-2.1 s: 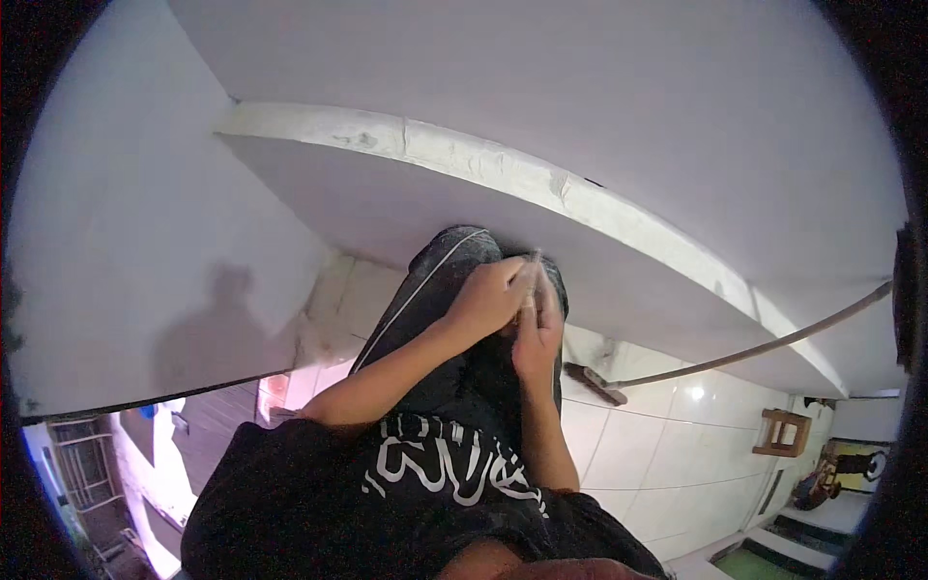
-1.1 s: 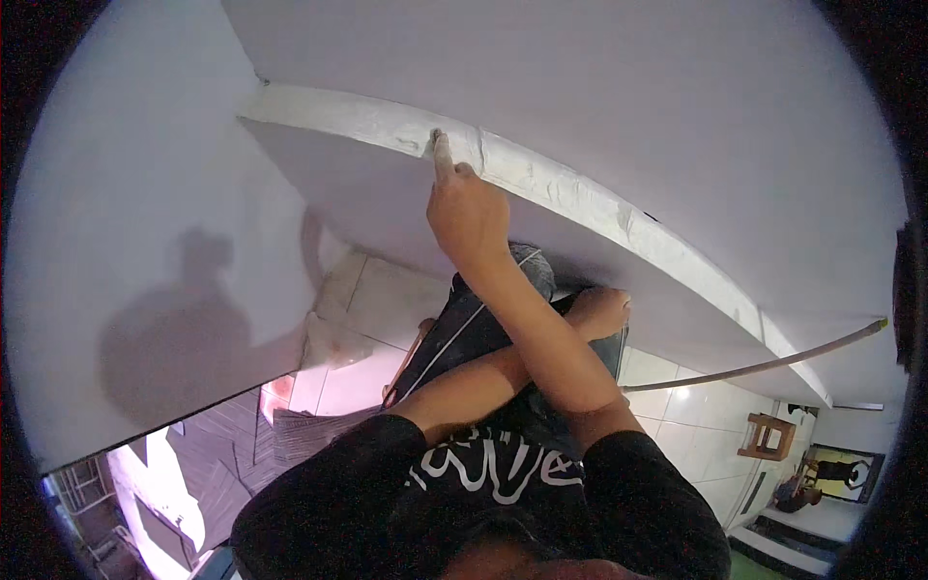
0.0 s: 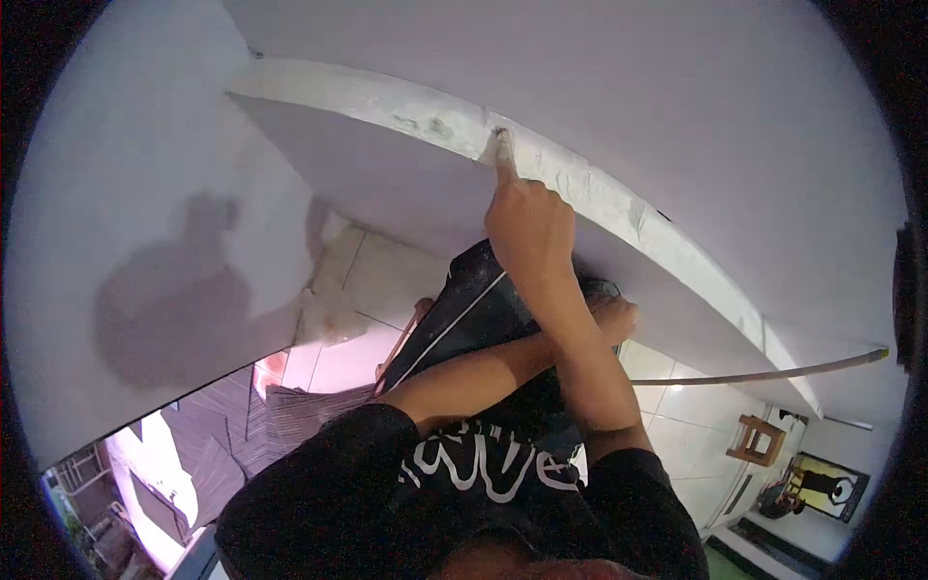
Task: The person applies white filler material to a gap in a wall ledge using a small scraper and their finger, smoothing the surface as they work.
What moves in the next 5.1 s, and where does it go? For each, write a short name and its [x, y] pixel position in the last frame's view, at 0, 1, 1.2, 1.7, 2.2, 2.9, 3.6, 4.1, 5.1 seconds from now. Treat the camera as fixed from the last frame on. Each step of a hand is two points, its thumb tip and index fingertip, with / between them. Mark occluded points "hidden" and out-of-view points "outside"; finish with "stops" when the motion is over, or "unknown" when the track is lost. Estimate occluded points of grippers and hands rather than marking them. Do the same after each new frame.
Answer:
small narrow scraper: [503, 154] [465, 143] [480, 154] [445, 127] [498, 138] [502, 132] [524, 143] [505, 149] [550, 180]
right hand: [509, 196]/[514, 136] [474, 186]/[478, 130] [486, 198]/[488, 143] [455, 168]/[452, 106] [501, 171]/[506, 132] [511, 159]/[504, 123] [531, 173]/[530, 136] [508, 181]/[509, 133] [540, 216]/[553, 161]

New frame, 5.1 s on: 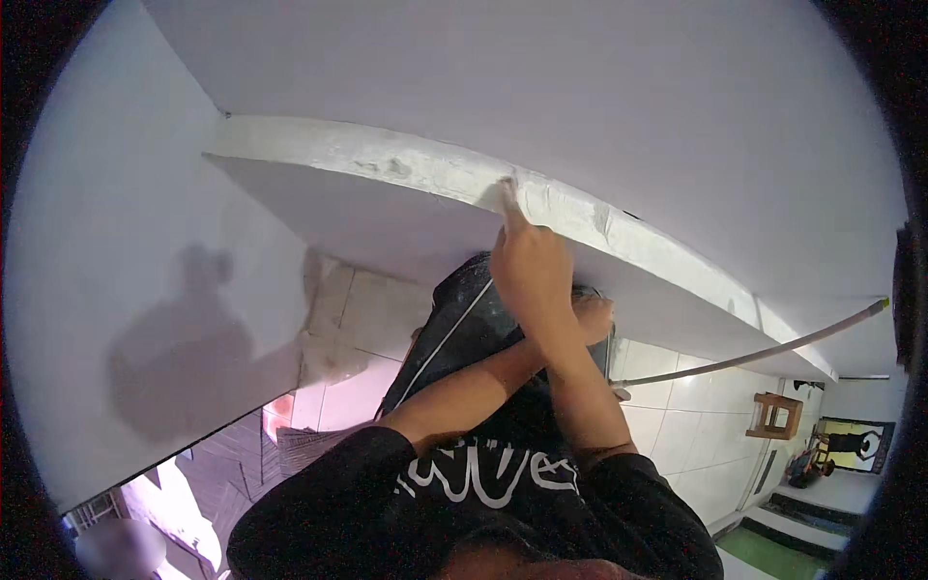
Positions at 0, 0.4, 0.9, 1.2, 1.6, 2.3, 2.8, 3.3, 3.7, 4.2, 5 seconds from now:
small narrow scraper: [510, 200] [473, 187] [442, 183] [518, 200] [489, 200] [511, 216] [491, 191] [543, 196] [485, 178] [548, 194] [535, 193]
left hand: [604, 319]/[596, 316] [609, 318]/[598, 315] [602, 313]/[593, 310] [607, 320]/[597, 318] [606, 316]/[595, 315] [606, 316]/[597, 313] [610, 318]/[601, 314] [609, 318]/[599, 312] [603, 314]/[593, 312] [602, 308]/[587, 306] [613, 300]/[610, 271]
right hand: [506, 237]/[511, 181] [475, 223]/[480, 175] [446, 217]/[441, 166] [518, 236]/[517, 181] [495, 244]/[487, 184] [522, 260]/[511, 195] [500, 228]/[488, 175] [549, 226]/[550, 187] [493, 214]/[489, 166] [543, 225]/[546, 216] [559, 225]/[543, 181]

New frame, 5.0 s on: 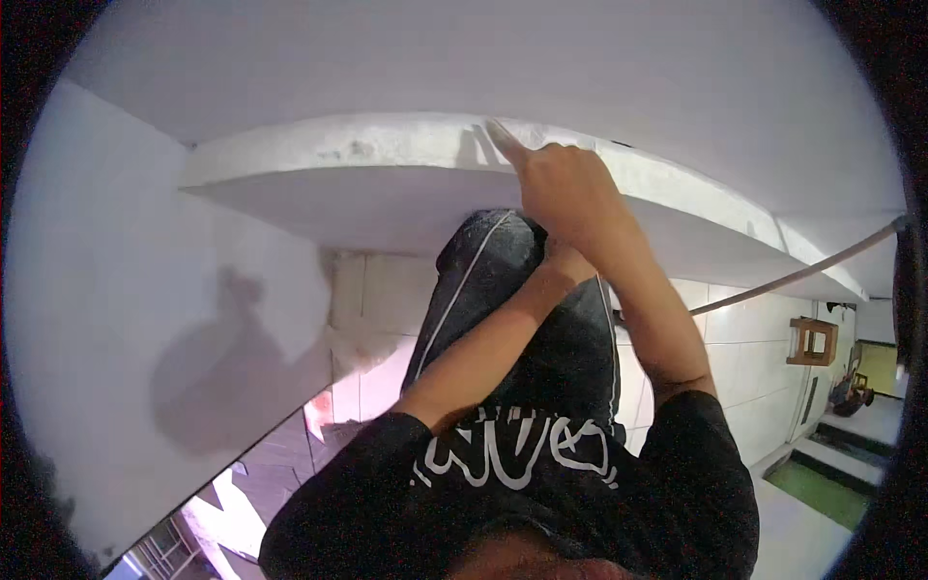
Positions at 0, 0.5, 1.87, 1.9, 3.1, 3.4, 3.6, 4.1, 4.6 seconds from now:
small narrow scraper: [505, 142] [552, 136] [519, 162] [526, 162] [533, 164] [503, 163] [532, 169] [505, 162] [559, 156]
left hand: [620, 238]/[612, 209] [605, 238]/[598, 239] [606, 243]/[594, 245] [608, 243]/[595, 245] [604, 242]/[592, 239] [605, 244]/[594, 238] [604, 244]/[592, 238] [606, 242]/[591, 242] [613, 244]/[598, 241]
right hand: [537, 170]/[510, 129] [586, 146]/[541, 119] [521, 199]/[513, 147] [533, 199]/[526, 148] [542, 198]/[530, 148] [515, 206]/[503, 142] [546, 207]/[528, 155] [524, 208]/[500, 151] [566, 190]/[557, 141]

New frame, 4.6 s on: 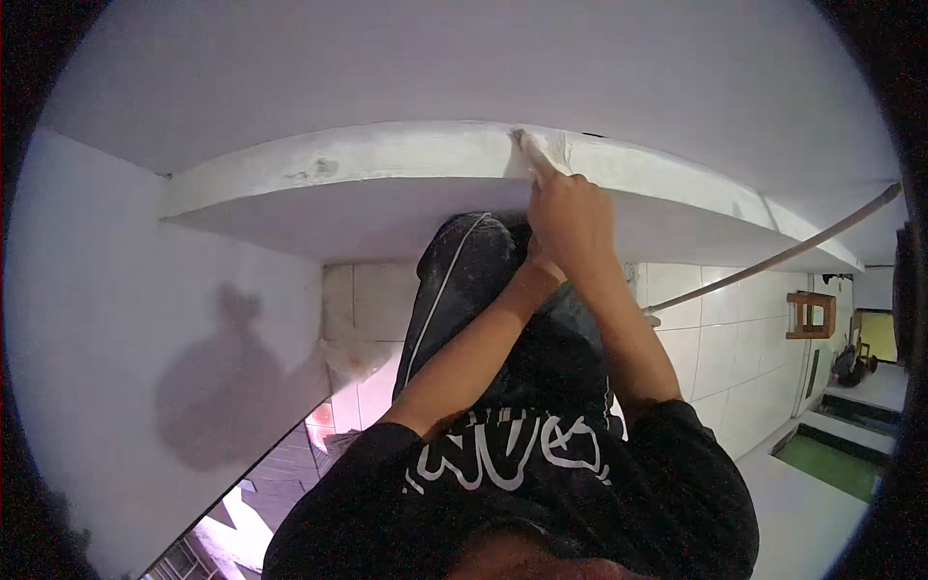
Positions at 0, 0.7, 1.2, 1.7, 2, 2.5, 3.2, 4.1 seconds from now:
small narrow scraper: [532, 152] [546, 149] [504, 150] [533, 154] [548, 166] [516, 147] [539, 152] [612, 163]
left hand: [597, 236]/[582, 233] [592, 236]/[577, 231] [589, 236]/[573, 233] [596, 239]/[586, 222] [582, 246]/[574, 231] [586, 243]/[583, 218] [594, 239]/[586, 210] [586, 244]/[576, 238]
right hand: [541, 186]/[528, 136] [551, 177]/[546, 135] [516, 185]/[509, 136] [535, 192]/[535, 142] [560, 204]/[549, 150] [528, 176]/[512, 138] [546, 181]/[532, 141] [613, 187]/[613, 151]

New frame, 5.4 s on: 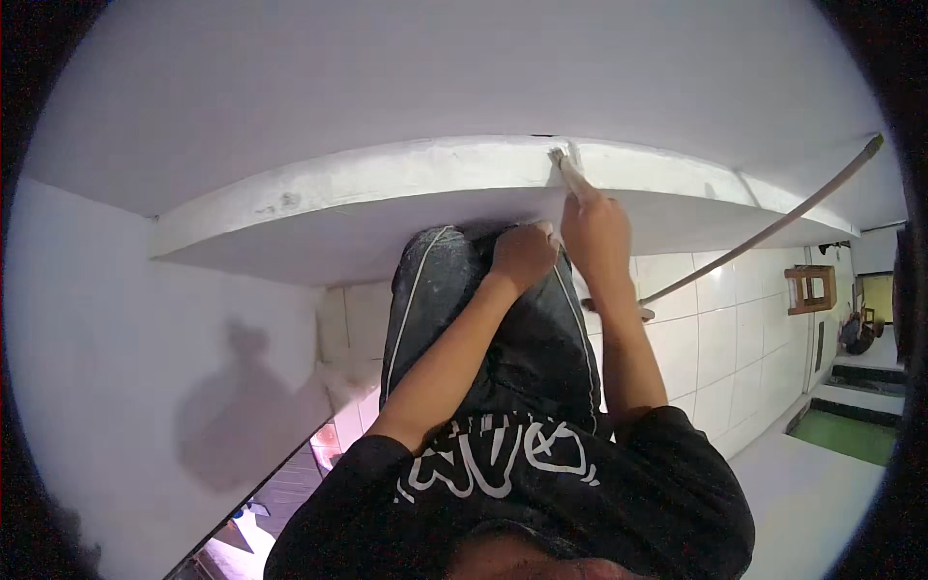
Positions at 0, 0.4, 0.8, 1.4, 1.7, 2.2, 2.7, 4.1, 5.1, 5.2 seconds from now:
small narrow scraper: [570, 174] [575, 164] [558, 167] [611, 165] [565, 167] [622, 170] [615, 173] [624, 166] [653, 173] [659, 173]
right hand: [569, 194]/[562, 154] [584, 192]/[574, 158] [566, 186]/[556, 153] [611, 175]/[604, 154] [575, 194]/[565, 154] [621, 187]/[617, 159] [623, 194]/[612, 161] [624, 187]/[621, 163] [655, 193]/[652, 158] [661, 193]/[660, 160]

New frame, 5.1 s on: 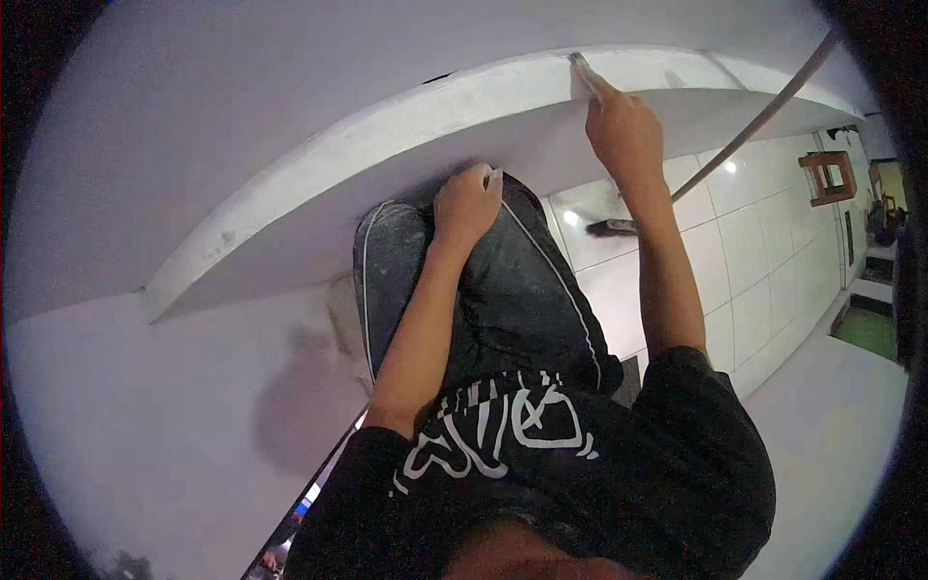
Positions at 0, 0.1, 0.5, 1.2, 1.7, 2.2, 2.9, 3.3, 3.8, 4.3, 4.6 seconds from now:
small narrow scraper: [589, 77] [598, 75] [643, 77] [696, 72] [570, 64] [542, 78] [736, 86] [725, 80] [727, 90] [726, 73] [715, 73]
right hand: [599, 99]/[582, 60] [606, 97]/[595, 60] [648, 96]/[641, 70] [690, 82]/[688, 50] [574, 91]/[560, 51] [560, 103]/[535, 59] [734, 103]/[732, 82] [734, 91]/[725, 74] [738, 101]/[727, 85] [735, 76]/[726, 62] [724, 80]/[713, 67]

